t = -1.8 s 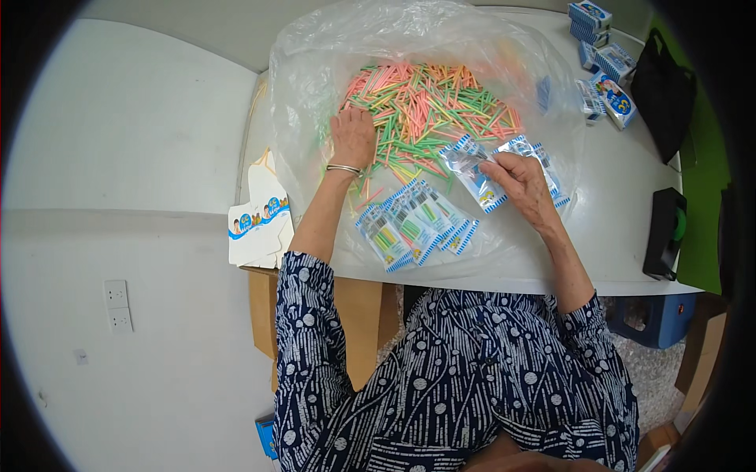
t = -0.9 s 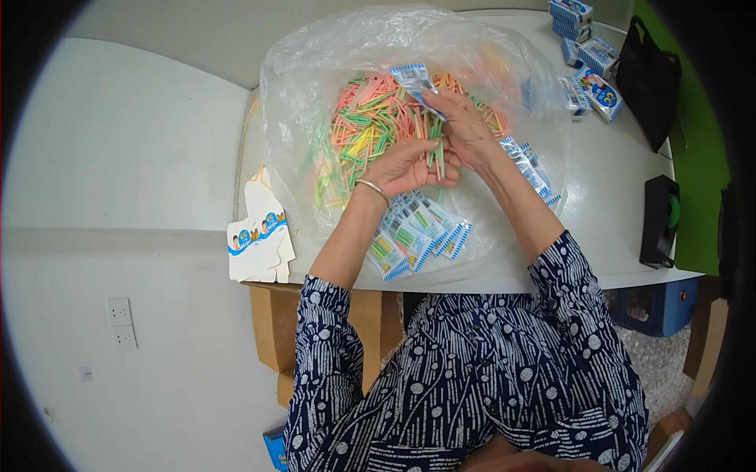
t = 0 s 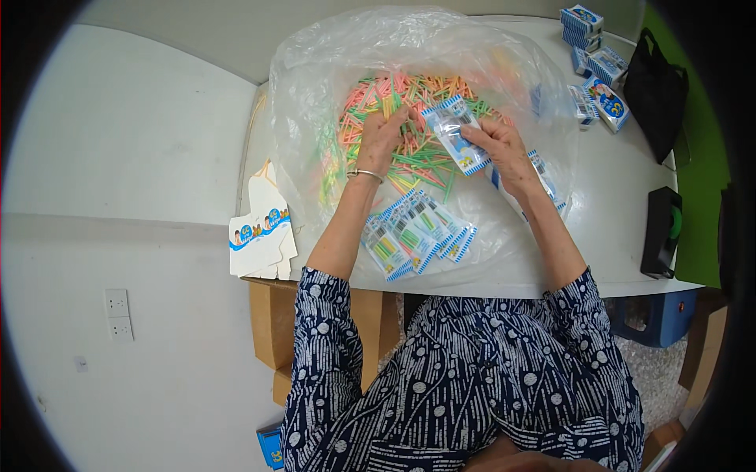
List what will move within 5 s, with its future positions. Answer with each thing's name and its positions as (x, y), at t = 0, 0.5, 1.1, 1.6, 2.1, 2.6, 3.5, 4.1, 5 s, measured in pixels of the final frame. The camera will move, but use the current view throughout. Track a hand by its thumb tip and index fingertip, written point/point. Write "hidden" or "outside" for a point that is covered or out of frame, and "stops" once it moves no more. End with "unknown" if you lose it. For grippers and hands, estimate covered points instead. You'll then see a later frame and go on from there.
blue-striped candy packet: (457, 135) (449, 158) (451, 171) (452, 172) (442, 160) (441, 146) (468, 131) (455, 154) (452, 166)
handful of multicolored candy sticks: (389, 104) (390, 101) (401, 123) (409, 136) (448, 170) (440, 157) (470, 141) hidden hidden
few green candy sticks: hidden hidden hidden hidden hidden hidden hidden (387, 105) (453, 173)
left hand: (407, 109)/(416, 116) (397, 91)/(428, 104) (410, 112)/(445, 126) (427, 126)/(452, 137) (440, 161)/(428, 123) (431, 137)/(431, 117) (399, 170)/(406, 154) (398, 106)/(408, 112) (414, 131)/(420, 112)
right hand: (463, 131)/(460, 140) (455, 155)/(451, 162) (457, 170)/(449, 174) (458, 170)/(448, 173) (452, 154)/(446, 162) (447, 147)/(441, 150) (476, 135)/(465, 128) (461, 159)/(453, 156) (461, 168)/(449, 160)

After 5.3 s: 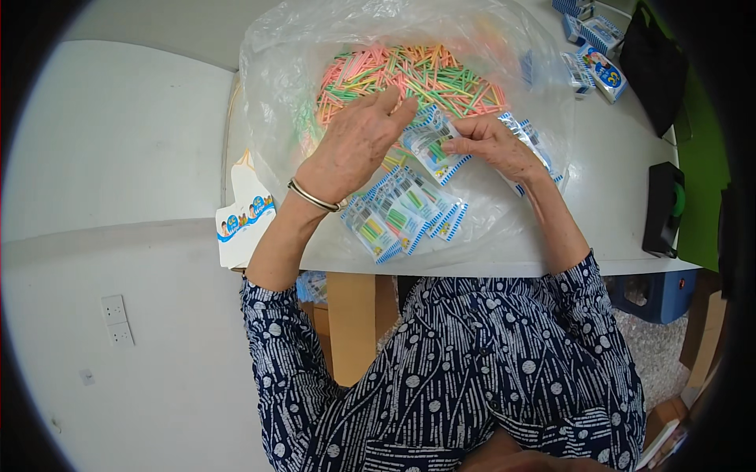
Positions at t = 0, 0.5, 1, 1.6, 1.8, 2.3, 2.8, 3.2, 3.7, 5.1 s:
blue-striped candy packet: (436, 145) (431, 140) (425, 132) (430, 139) (436, 136) (431, 142) (423, 140) (427, 145) (460, 112) (424, 162)
few green candy sticks: (436, 151) (433, 145) (429, 140) (431, 146) (435, 144) (433, 152) (427, 152) (429, 156) (459, 119) (423, 170)
left hand: (379, 126)/(409, 99) (420, 134)/(411, 97) (423, 129)/(406, 84) (408, 106)/(411, 102) (423, 119)/(421, 97) (421, 128)/(405, 95) (426, 132)/(410, 101) (427, 142)/(419, 117) (384, 159)/(388, 146) (414, 147)/(416, 134)
right hand: (445, 148)/(435, 142) (444, 138)/(429, 131) (437, 145)/(426, 141) (437, 155)/(428, 151) (438, 157)/(432, 154) (436, 145)/(432, 147) (432, 153)/(423, 149) (430, 158)/(428, 163) (457, 127)/(451, 129) (426, 176)/(428, 183)

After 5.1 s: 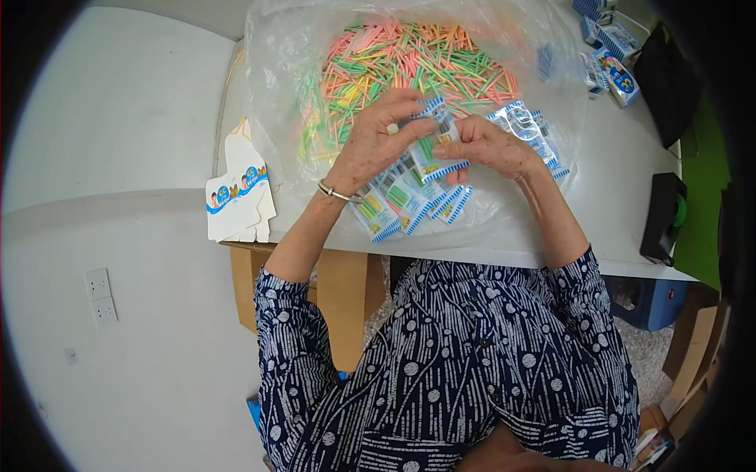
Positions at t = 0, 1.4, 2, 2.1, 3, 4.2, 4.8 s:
blue-striped candy packet: (432, 140) (375, 206) stops
blue-striped candy packet: (523, 133) (485, 138) (466, 147) (461, 147) (463, 121) (452, 63) (439, 113)
handful of yellow and green candy sticks: hidden hidden hidden hidden hidden (426, 92) (363, 50)
left hand: (424, 124)/(428, 112) (472, 124)/(469, 121) (447, 125)/(446, 122) (445, 123)/(444, 119) (348, 94)/(344, 85) (417, 62)/(431, 63) (355, 23)/(395, 26)
right hand: (435, 155)/(435, 163) (491, 142)/(496, 120) (472, 141)/(481, 143) (471, 140)/(485, 144) (479, 122)/(499, 137) (458, 68)/(446, 64) (450, 117)/(439, 119)

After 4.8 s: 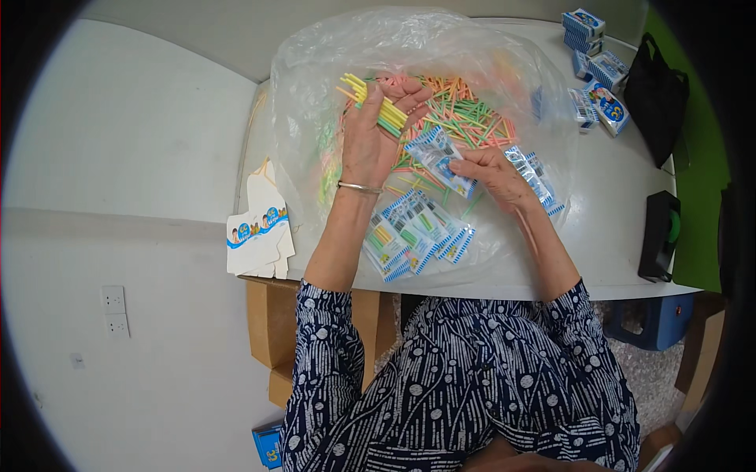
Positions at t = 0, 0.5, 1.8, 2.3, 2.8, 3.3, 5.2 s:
blue-striped candy packet: (443, 162) (447, 165) (445, 160) (452, 152) (443, 162) (433, 172) (382, 243)
bunch of filled candy packets: (418, 234) (418, 234) (418, 234) (418, 234) (418, 234) (418, 234) (392, 242)
handful of yellow and green candy sticks: (376, 105) (404, 118) (448, 165) (453, 159) (445, 171) (438, 179) hidden
left hand: (368, 80)/(403, 81) (409, 100)/(445, 111) (432, 117)/(439, 109) (384, 83)/(388, 77) (443, 152)/(446, 125) (434, 163)/(427, 126) (384, 253)/(370, 236)
right hand: (453, 165)/(444, 166) (457, 171)/(445, 171) (456, 164)/(444, 165) (461, 151)/(449, 148) (449, 168)/(441, 164) (439, 186)/(438, 186) (383, 240)/(406, 201)

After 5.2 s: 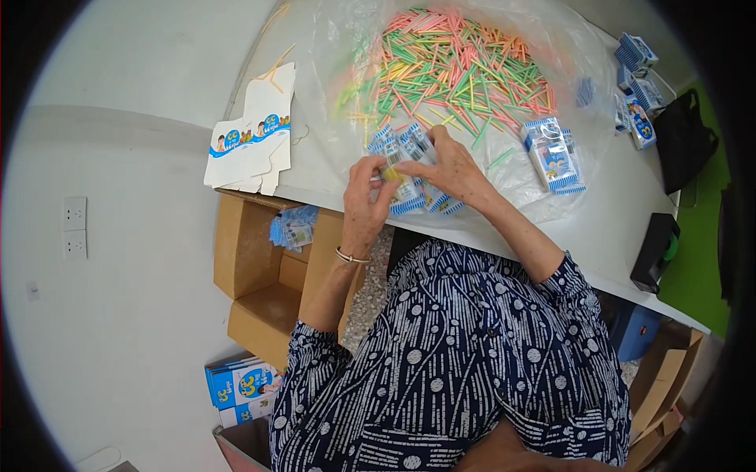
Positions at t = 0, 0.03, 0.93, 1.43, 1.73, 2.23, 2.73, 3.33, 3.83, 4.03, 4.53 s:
blue-striped candy packet: (396, 172) (396, 172) (417, 141) hidden hidden hidden hidden hidden hidden hidden hidden
bunch of filled candy packets: (413, 171) (414, 171) (428, 135) (433, 153) (434, 145) (431, 153) (440, 158) (282, 245) (294, 237) (288, 232) (291, 231)
left hand: (395, 183)/(385, 161) (396, 183)/(385, 161) (443, 169)/(438, 133) (449, 188)/(413, 120) (450, 196)/(408, 115) (436, 191)/(415, 107) (426, 177)/(436, 136) (277, 247)/(261, 233) (311, 240)/(292, 224) (315, 238)/(289, 222) (249, 210)/(219, 214)
right hand: (401, 169)/(429, 136) (401, 169)/(428, 136) (436, 150)/(456, 94) (435, 192)/(443, 109) (433, 194)/(442, 104) (440, 201)/(436, 126) (436, 189)/(432, 124) (470, 146)/(471, 93) (552, 147)/(565, 113) (563, 148)/(582, 131) (556, 153)/(566, 147)

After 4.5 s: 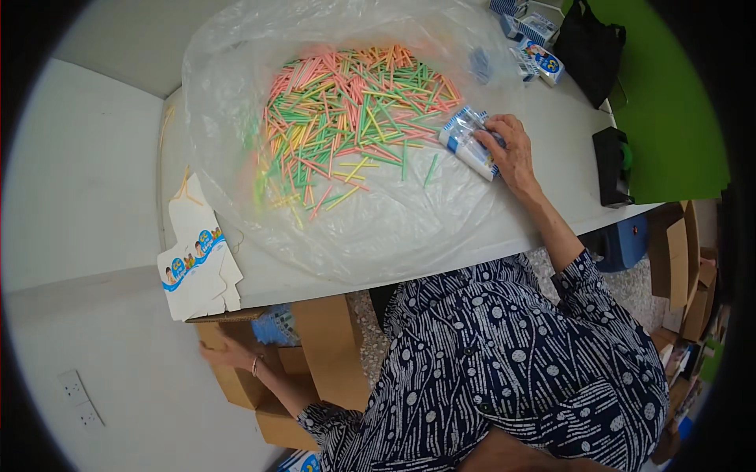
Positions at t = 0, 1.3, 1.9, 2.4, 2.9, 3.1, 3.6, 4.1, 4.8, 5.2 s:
blue-striped candy packet: (471, 144) (406, 179) (413, 248) (408, 260) (407, 257) (405, 255) (391, 74) (366, 95) (403, 149) (411, 156)
handful of mostly green candy sticks: hidden hidden hidden hidden hidden hidden (392, 156) (395, 157) (327, 101) (349, 117)
left hand: (225, 330)/(201, 345) (389, 164)/(384, 161) (379, 180)/(386, 131) (377, 129)/(382, 109) (385, 104)/(388, 92) (371, 98)/(374, 86) (397, 140)/(407, 143) (392, 130)/(412, 136) (321, 75)/(357, 78) (359, 92)/(386, 104)
right hand: (475, 138)/(481, 126) (410, 174)/(424, 177) (417, 236)/(424, 229) (416, 251)/(416, 247) (414, 249)/(416, 243) (414, 247)/(417, 239) (404, 75)/(386, 79) (379, 98)/(369, 112) (414, 150)/(404, 160) (420, 156)/(414, 166)

